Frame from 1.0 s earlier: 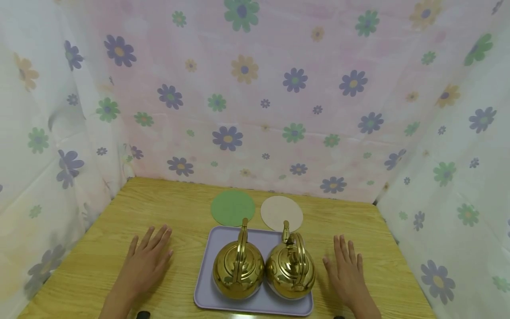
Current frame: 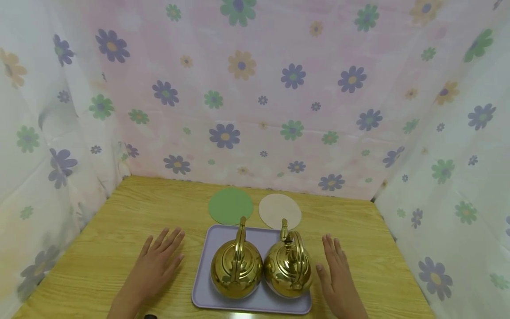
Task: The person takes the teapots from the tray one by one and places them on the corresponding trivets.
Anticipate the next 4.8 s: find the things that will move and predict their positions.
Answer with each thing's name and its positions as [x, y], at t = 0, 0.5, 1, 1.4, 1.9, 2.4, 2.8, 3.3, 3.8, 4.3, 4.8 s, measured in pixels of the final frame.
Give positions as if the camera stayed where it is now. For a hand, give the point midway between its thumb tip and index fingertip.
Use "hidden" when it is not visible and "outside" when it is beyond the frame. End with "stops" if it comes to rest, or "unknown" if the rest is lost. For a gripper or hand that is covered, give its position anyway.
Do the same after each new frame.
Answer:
left hand: [179, 244] [187, 248] [193, 249] [198, 253] stops
right hand: [316, 249] [306, 256] [299, 256] [297, 256] [300, 253] [296, 251] [293, 251] [293, 249] [295, 247] [294, 244] [294, 242]

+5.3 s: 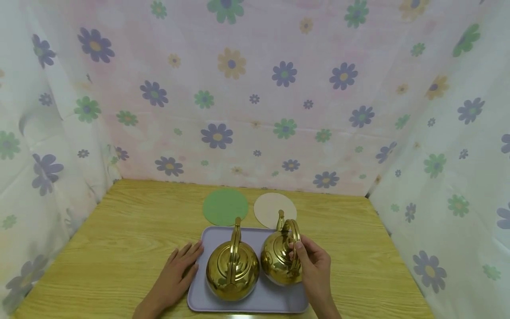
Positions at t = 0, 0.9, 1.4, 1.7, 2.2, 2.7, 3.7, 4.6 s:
gold metal teapot: [284, 257] [286, 251] [285, 246] [286, 241] [286, 239] [284, 235] [280, 229] [277, 226]
right hand: [290, 239] [292, 233] [291, 227] [291, 224] [291, 222] [290, 218] [287, 211] [285, 208]

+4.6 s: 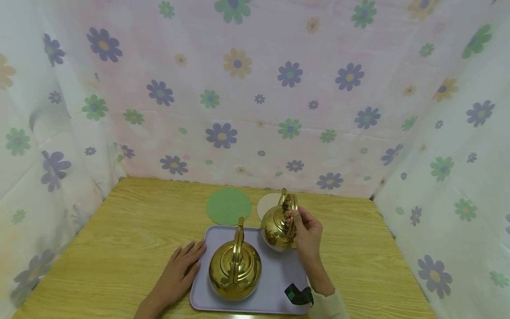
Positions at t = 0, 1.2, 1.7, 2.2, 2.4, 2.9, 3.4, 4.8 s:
gold metal teapot: [280, 227] [280, 221] [280, 218] [278, 214] [278, 211] stops
right hand: [288, 208] [285, 201] [284, 198] [282, 193] [283, 191] [282, 186] [280, 184] [283, 188]

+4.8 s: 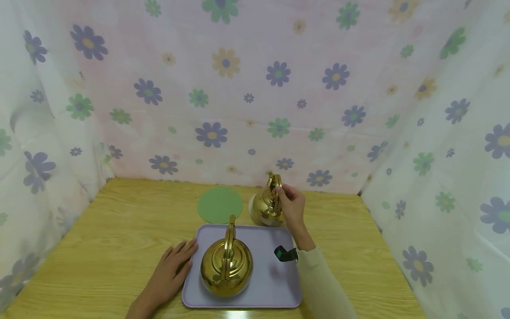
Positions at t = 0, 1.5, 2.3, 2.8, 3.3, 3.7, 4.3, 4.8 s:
right hand: [273, 185] [277, 216] [248, 241] [237, 245] [229, 249] [222, 251] [217, 248] [215, 246]

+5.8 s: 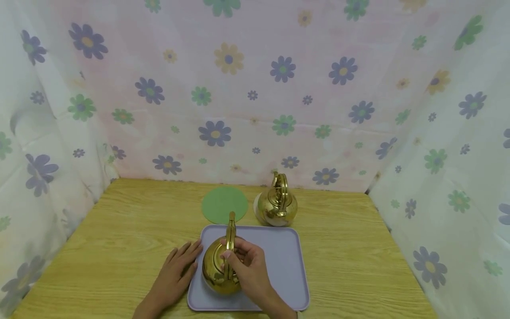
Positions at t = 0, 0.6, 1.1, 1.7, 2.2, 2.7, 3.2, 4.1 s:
gold metal teapot: [226, 264] [229, 257] [230, 251] [231, 247] [230, 245] [229, 242] [227, 239] [226, 234]
right hand: [218, 246] [221, 240] [224, 232] [225, 227] [224, 224] [223, 219] [220, 217] [219, 212]

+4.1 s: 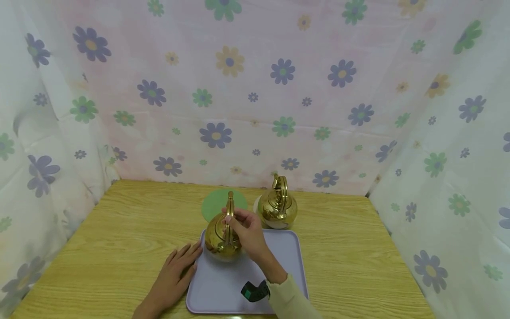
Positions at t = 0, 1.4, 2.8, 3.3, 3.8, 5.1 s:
gold metal teapot: [226, 236] [225, 228] [225, 223] [222, 219] [222, 217] [222, 212]
right hand: [219, 213] [218, 203] [217, 198] [214, 193] [214, 191] [214, 185]

